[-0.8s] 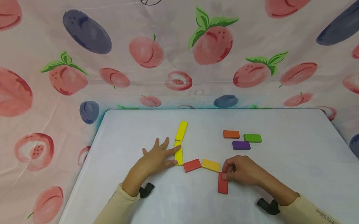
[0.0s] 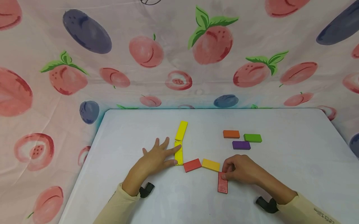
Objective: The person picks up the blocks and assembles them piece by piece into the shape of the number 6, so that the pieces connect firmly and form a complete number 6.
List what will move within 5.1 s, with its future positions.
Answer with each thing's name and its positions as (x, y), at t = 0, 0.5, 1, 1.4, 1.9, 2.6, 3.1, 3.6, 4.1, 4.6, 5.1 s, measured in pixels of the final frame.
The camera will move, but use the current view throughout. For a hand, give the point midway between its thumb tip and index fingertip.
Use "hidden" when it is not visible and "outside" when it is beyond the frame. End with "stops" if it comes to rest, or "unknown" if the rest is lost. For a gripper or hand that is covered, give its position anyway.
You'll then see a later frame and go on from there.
purple rectangular block: (241, 146) (241, 146) (241, 146) (241, 146) (241, 146) (241, 146) (241, 146) (240, 146) (241, 150) (241, 152) (239, 154)
right hand: (223, 176) (224, 176) (224, 175) (224, 175) (224, 175) (225, 172) (231, 159) (239, 146) (242, 151) (241, 153) (238, 152)

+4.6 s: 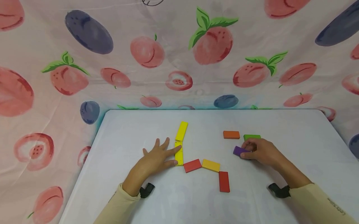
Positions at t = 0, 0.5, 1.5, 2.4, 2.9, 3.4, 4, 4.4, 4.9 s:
purple rectangular block: (241, 152) (239, 153) (227, 163) (218, 169) (211, 174) (203, 182) (199, 186) stops
right hand: (241, 153) (238, 152) (227, 162) (219, 168) (214, 173) (205, 182) (201, 186) (197, 185) (200, 190)

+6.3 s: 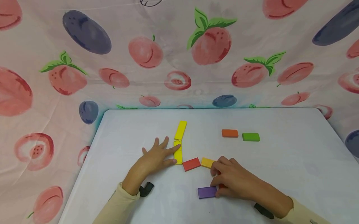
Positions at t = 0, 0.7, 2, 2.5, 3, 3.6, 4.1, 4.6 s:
right hand: (214, 193) (218, 195) (216, 193) (217, 193) (217, 193) (220, 169) (237, 141) (246, 137)

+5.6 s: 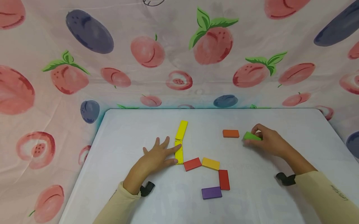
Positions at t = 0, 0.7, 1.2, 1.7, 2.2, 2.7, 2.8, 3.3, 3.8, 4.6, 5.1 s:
green rectangular block: (252, 137) (231, 150) (212, 161) (198, 174) (191, 183) (189, 186) (189, 187) stops
right hand: (247, 139) (226, 150) (210, 161) (198, 173) (192, 181) (187, 183) (187, 184) stops

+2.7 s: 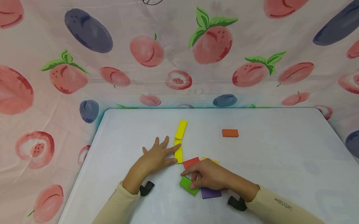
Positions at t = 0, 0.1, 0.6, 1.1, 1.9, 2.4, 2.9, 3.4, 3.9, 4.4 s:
right hand: (186, 182) (186, 183) (186, 184) (186, 185) (187, 186) (188, 185) (189, 185) (191, 179) (200, 161) (216, 138)

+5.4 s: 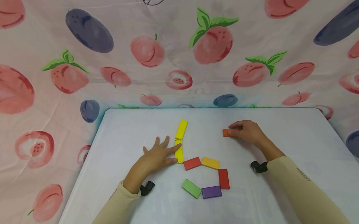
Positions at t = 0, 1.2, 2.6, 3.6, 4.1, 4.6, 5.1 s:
orange rectangular block: (229, 133) (221, 142) (191, 166) (180, 171) (179, 173) stops
right hand: (229, 130) (219, 142) (188, 162) (180, 167) (178, 169) (178, 169) (178, 172)

